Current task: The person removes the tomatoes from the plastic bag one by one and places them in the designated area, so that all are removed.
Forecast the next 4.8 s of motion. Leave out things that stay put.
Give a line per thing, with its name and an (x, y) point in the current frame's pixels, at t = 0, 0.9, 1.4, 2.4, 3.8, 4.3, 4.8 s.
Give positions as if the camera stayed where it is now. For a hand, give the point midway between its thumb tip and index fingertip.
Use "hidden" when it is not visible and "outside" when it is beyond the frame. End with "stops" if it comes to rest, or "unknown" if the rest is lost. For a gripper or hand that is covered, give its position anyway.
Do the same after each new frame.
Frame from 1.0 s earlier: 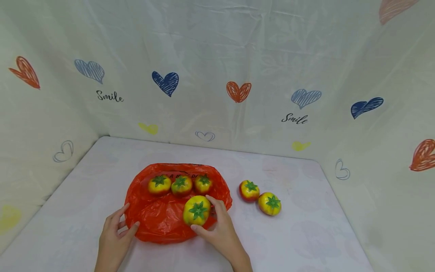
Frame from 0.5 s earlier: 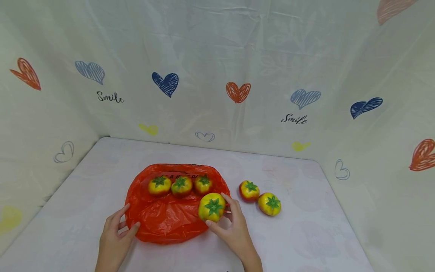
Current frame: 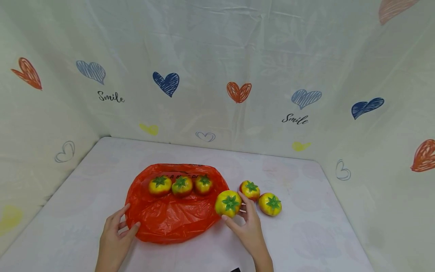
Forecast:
yellow-red tomato: (228, 204) (244, 205) (246, 209) (248, 212) (251, 212) stops
right hand: (228, 205) (245, 205) (245, 211) (248, 214) (252, 213) (257, 214) (247, 209)

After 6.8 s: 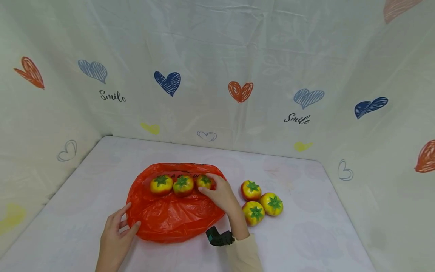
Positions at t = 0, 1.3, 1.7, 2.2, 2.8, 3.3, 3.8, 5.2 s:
yellow-red tomato: (205, 183) (200, 186) (199, 188) (197, 185) (197, 185) (197, 186) (197, 187) (206, 199)
right hand: (200, 183) (195, 185) (197, 185) (196, 186) (195, 187) (195, 187) (195, 189) (205, 202)

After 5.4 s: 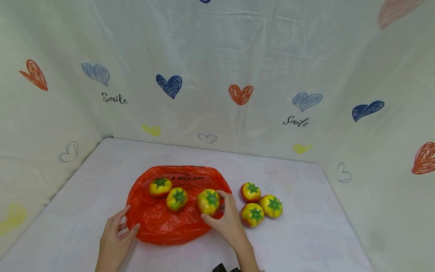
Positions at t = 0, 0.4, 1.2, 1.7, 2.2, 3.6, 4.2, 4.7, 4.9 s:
yellow-red tomato: (208, 202) (214, 205) (233, 207) (250, 207) (266, 207) (290, 215) (290, 219) (284, 224) (282, 225)
right hand: (207, 204) (213, 208) (232, 210) (251, 209) (267, 209) (293, 218) (294, 224) (287, 228) (283, 229)

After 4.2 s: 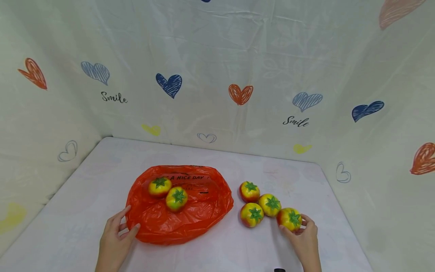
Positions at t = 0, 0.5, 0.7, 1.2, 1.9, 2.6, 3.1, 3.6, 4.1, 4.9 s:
yellow-red tomato: (289, 219) (283, 224) (281, 225) (275, 224) (274, 223) (275, 224) stops
right hand: (293, 224) (286, 228) (283, 229) (277, 228) (277, 228) (278, 228) (281, 222) (265, 215) (242, 213) (204, 217)

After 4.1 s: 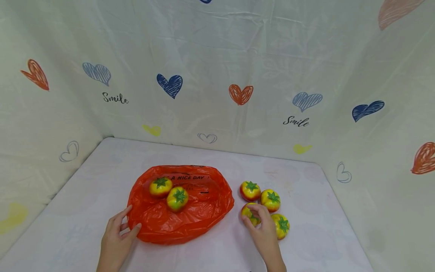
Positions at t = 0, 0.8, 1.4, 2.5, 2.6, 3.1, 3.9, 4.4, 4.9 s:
right hand: (243, 213) (204, 217) (186, 209) (178, 202) stops

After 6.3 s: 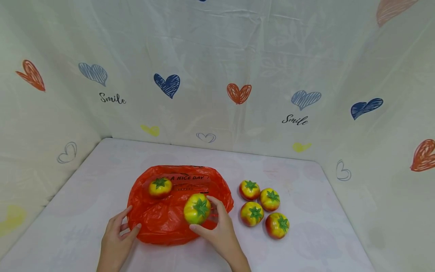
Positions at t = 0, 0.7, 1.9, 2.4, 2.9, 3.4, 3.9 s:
yellow-green tomato: (197, 209) (222, 208) (274, 203) (290, 206) (294, 210) (297, 214) (292, 217)
right hand: (196, 210) (222, 209) (277, 205) (293, 209) (300, 213) (302, 217) (297, 221)

